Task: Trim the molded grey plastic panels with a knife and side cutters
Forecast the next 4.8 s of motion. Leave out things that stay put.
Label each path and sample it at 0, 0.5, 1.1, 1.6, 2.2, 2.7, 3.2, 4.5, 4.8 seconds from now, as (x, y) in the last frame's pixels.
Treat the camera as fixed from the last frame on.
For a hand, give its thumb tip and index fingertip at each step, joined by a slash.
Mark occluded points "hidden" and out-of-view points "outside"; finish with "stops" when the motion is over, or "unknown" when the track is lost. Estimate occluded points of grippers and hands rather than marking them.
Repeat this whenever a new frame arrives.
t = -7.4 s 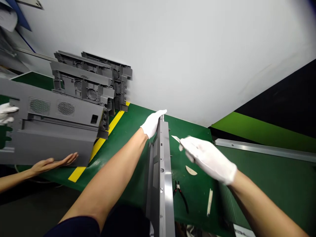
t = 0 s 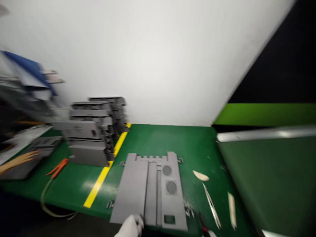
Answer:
grey molded plastic panel: (149, 191) (162, 181) (162, 183) (163, 178) (163, 178) (163, 178) (163, 178) (158, 178) (158, 177)
side cutters with black and red handles: (204, 226) (198, 233) (196, 223) (197, 218) (195, 218) (194, 219) hidden (183, 164) (182, 164)
small curled grey plastic sprue: (189, 209) (189, 209) (190, 202) (194, 204) (194, 206) (198, 198) outside hidden hidden
left hand: (140, 218)/(142, 218) (196, 199)/(191, 201) (198, 198)/(190, 197) (200, 211)/(191, 205) (205, 218)/(196, 211) (208, 199)/(202, 198) outside (176, 149)/(176, 150) (176, 150)/(176, 150)
right hand: (183, 219)/(184, 214) outside/(197, 231) (198, 235)/(196, 231) (197, 218)/(197, 232) (195, 224)/(193, 225) (199, 222)/(199, 236) outside (184, 164)/(182, 174) (184, 164)/(182, 174)

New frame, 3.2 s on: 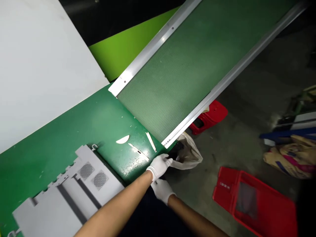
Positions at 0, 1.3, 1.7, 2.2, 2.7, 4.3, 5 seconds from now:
grey molded plastic panel: (69, 201) (67, 215) (68, 213) (64, 211) (68, 208) hidden hidden
side cutters with black and red handles: hidden (97, 159) (97, 159) (99, 156) hidden (140, 169) (127, 175)
left hand: (171, 161)/(170, 159) (77, 154)/(82, 151) (78, 154)/(82, 151) (88, 147)/(91, 147) (99, 150)/(96, 153) unknown
right hand: (150, 179)/(152, 187) (95, 161)/(105, 166) (95, 160)/(105, 166) (95, 158)/(105, 162) unknown

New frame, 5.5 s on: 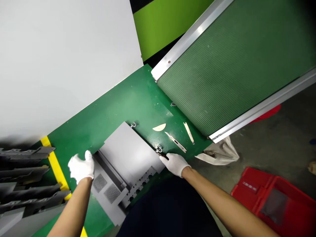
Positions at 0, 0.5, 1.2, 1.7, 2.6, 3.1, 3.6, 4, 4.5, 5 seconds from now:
grey molded plastic panel: (123, 172) (123, 172) (123, 172) (123, 172) (121, 172) (122, 174) (126, 181) stops
side cutters with black and red handles: (164, 156) (162, 154) (163, 155) (175, 161) (138, 134) (136, 133) (138, 134) (137, 135) (139, 134) (140, 135)
small curled grey plastic sprue: (159, 149) (160, 147) (146, 132) hidden hidden hidden hidden hidden hidden hidden
left hand: (91, 150)/(81, 154) (166, 150)/(157, 152) (149, 125)/(148, 133) (185, 135)/(185, 133) (117, 126)/(120, 130) (128, 121)/(129, 124) (141, 129)/(136, 131) (140, 128)/(135, 132) (139, 126)/(137, 131) (144, 126)/(139, 130)
right hand: (161, 157)/(167, 163) (160, 157)/(167, 162) (162, 156)/(167, 162) (172, 161)/(173, 167) (134, 133)/(142, 140) (133, 135)/(141, 138) (136, 136)/(143, 140) (134, 136)/(142, 141) (137, 136)/(144, 141) (137, 135)/(144, 141)

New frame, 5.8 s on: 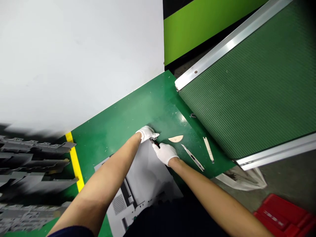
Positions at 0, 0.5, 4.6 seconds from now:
grey molded plastic panel: (137, 188) (137, 188) outside
side cutters with black and red handles: (156, 143) (156, 144) outside
left hand: (161, 135)/(155, 138) (159, 139)/(155, 139) (11, 177)/(20, 193)

